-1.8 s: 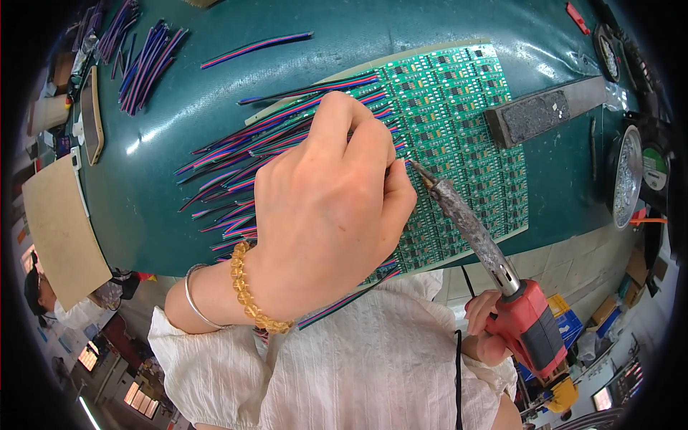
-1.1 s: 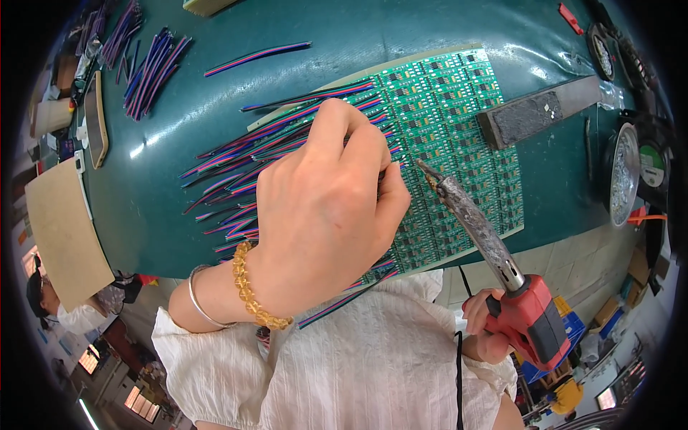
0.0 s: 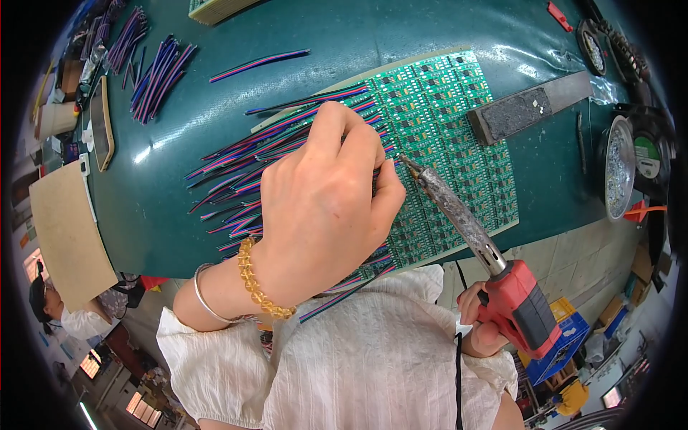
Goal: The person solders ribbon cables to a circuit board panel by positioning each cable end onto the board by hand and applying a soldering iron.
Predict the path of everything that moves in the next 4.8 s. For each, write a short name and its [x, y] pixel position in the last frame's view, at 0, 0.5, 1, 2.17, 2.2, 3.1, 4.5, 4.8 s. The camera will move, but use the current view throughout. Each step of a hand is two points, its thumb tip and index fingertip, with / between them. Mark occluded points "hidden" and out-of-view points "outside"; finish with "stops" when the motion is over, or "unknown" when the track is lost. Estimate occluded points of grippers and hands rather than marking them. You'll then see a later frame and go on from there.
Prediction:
red soldering gun: [499, 270] [528, 280] [627, 247] [526, 267] [526, 267] [512, 263] [503, 262] [501, 260]
multicolored ribbon cable: [388, 158] [387, 156] hidden [390, 155] [391, 155] [388, 150] [373, 165] [374, 165]
right hand: [461, 335]/[467, 318] [482, 324]/[490, 297] [592, 287]/[601, 256] [508, 341]/[484, 309] [511, 338]/[484, 309] [493, 320]/[482, 308] [485, 331]/[477, 304] [493, 322]/[472, 308]

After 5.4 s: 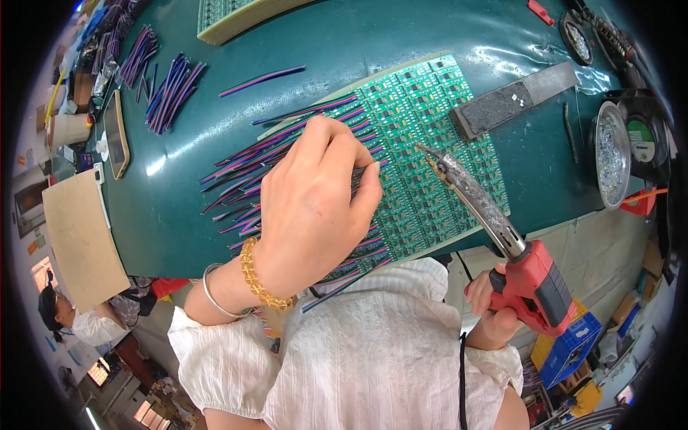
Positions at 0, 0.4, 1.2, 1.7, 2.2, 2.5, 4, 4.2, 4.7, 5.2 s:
red soldering gun: [517, 253] [524, 248] [538, 255] [543, 266] [510, 271] [510, 280] [518, 282] [514, 278] [542, 255] [540, 256]
multicolored ribbon cable: [262, 77] [262, 77] [349, 185] [370, 178] [386, 174] [390, 174] [389, 173] [387, 172] [361, 184] [361, 184]
left hand: [369, 171]/[357, 167] [363, 169]/[354, 166] [359, 181]/[357, 176] [373, 176]/[368, 175] [370, 178]/[369, 173] [370, 177]/[371, 173] [373, 175]/[371, 173] [371, 175]/[369, 172] [283, 115]/[270, 106] [208, 69]/[204, 64]
right hand: [505, 329]/[498, 249] [516, 325]/[504, 246] [526, 325]/[510, 255] [528, 340]/[514, 263] [480, 347]/[476, 312] [479, 338]/[477, 321] [499, 329]/[484, 317] [487, 327]/[479, 322] [526, 333]/[521, 256] [523, 329]/[519, 261]

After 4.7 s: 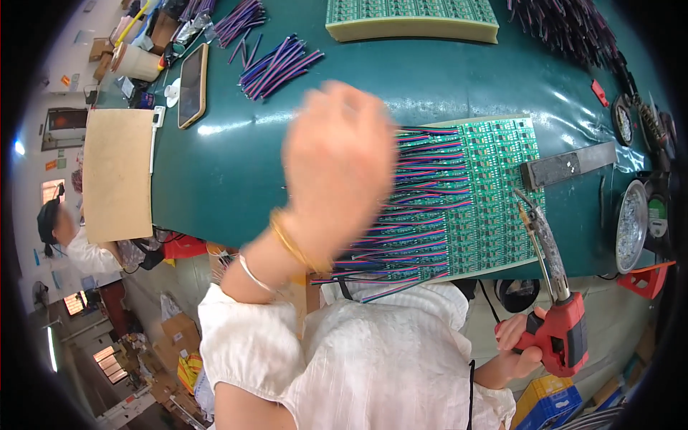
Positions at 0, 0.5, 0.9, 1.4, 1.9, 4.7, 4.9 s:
red soldering gun: [560, 299] [558, 299] [559, 306] [564, 306] [568, 302] [528, 330] [530, 331]
multicolored ribbon cable: hidden [315, 50] [426, 224] [431, 218] [459, 225] hidden [457, 214]
left hand: [380, 125]/[371, 113] [314, 60]/[312, 54] [429, 224]/[432, 219] [437, 219]/[438, 213] [445, 236]/[452, 222] unknown
right hand: [535, 364]/[541, 299] [533, 361]/[539, 302] [533, 367]/[536, 304] [539, 367]/[538, 305] [543, 367]/[541, 299] [494, 362]/[493, 354] [498, 358]/[499, 350]

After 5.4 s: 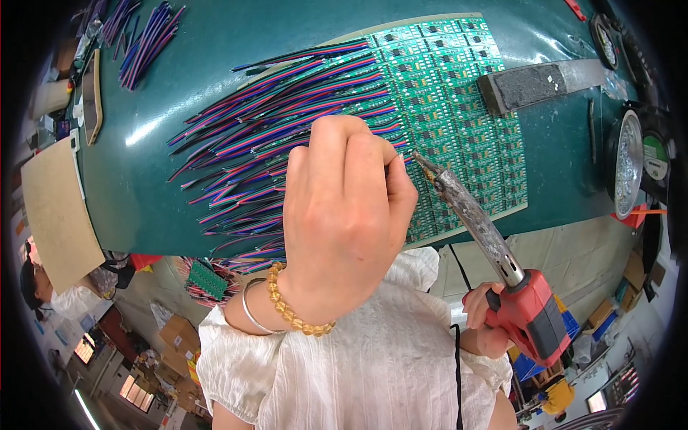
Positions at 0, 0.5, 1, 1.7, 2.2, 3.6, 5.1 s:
red soldering gun: [515, 279] [517, 279] [522, 274] [547, 249] [540, 253] [509, 288] [516, 289]
multicolored ribbon cable: [401, 158] [398, 159] [394, 161] [355, 176] [355, 176] hidden hidden
multicolored ribbon cable: hidden hidden hidden hidden outside [402, 170] [398, 174]
right hand: [494, 336]/[475, 315] [493, 347]/[487, 307] [496, 356]/[498, 270] [524, 328]/[522, 250] [519, 326]/[518, 255] [483, 362]/[475, 315] [489, 363]/[477, 320]

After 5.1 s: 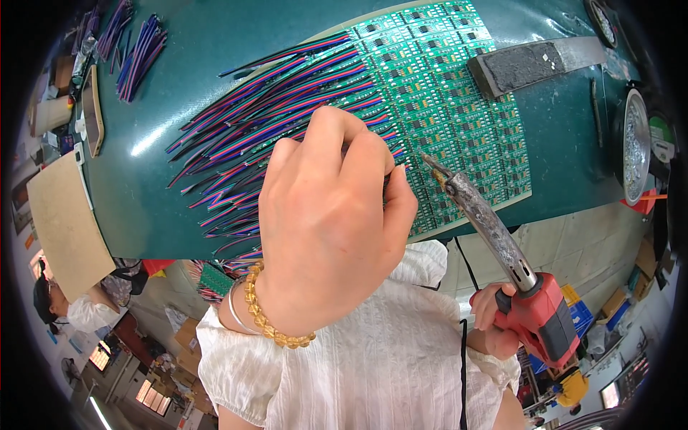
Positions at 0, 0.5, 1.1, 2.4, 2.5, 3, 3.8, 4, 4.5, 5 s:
red soldering gun: [527, 284] [535, 272] [519, 278] [530, 281] [532, 282] [558, 261] [553, 267] [560, 277] [560, 295] [526, 286]
multicolored ribbon cable: [394, 166] [371, 181] [399, 165] [400, 165] [400, 165] [360, 176] [360, 176] hidden hidden hidden
multicolored ribbon cable: hidden hidden hidden hidden hidden hidden [296, 157] [356, 214] [396, 185] [399, 180]
left hand: [376, 170]/[374, 171] [327, 175]/[324, 160] [377, 169]/[378, 171] unknown
right hand: [498, 361]/[486, 316] [510, 356]/[513, 265] [479, 330]/[479, 315] [505, 353]/[506, 299] [506, 352]/[507, 292] [532, 341]/[531, 259] [528, 342]/[527, 263] [531, 350]/[530, 269] [525, 366]/[528, 287] [514, 359]/[499, 315]

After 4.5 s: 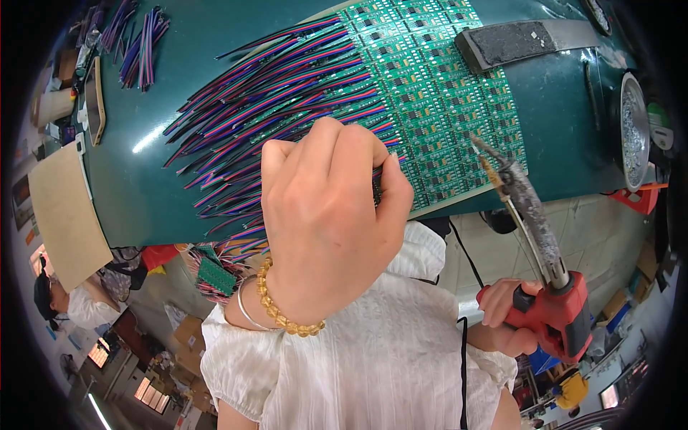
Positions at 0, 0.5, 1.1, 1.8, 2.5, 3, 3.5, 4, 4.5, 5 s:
red soldering gun: [559, 282] [524, 274] [528, 290] [524, 287] [514, 281] [519, 279] [506, 278] [555, 274] [642, 220] [612, 205]
multicolored ribbon cable: [383, 167] [388, 163] [386, 165] [388, 165] [395, 159] [390, 162] [389, 161] [366, 165] [360, 163] [354, 162]
left hand: [374, 162]/[372, 169] [373, 162]/[372, 170] [368, 162]/[370, 170] [373, 163]/[371, 171] [379, 163]/[372, 169] [376, 166]/[370, 172] [380, 170]/[370, 175] [389, 165]/[379, 168] [363, 160]/[352, 168] [150, 42]/[134, 47]
right hand: [526, 357]/[525, 274] [513, 350]/[497, 305] [483, 343]/[478, 309] [485, 356]/[481, 311] [488, 346]/[478, 312] [495, 346]/[478, 313] [480, 339]/[479, 309] [518, 336]/[506, 296] [605, 256]/[615, 229] [577, 266]/[589, 218]

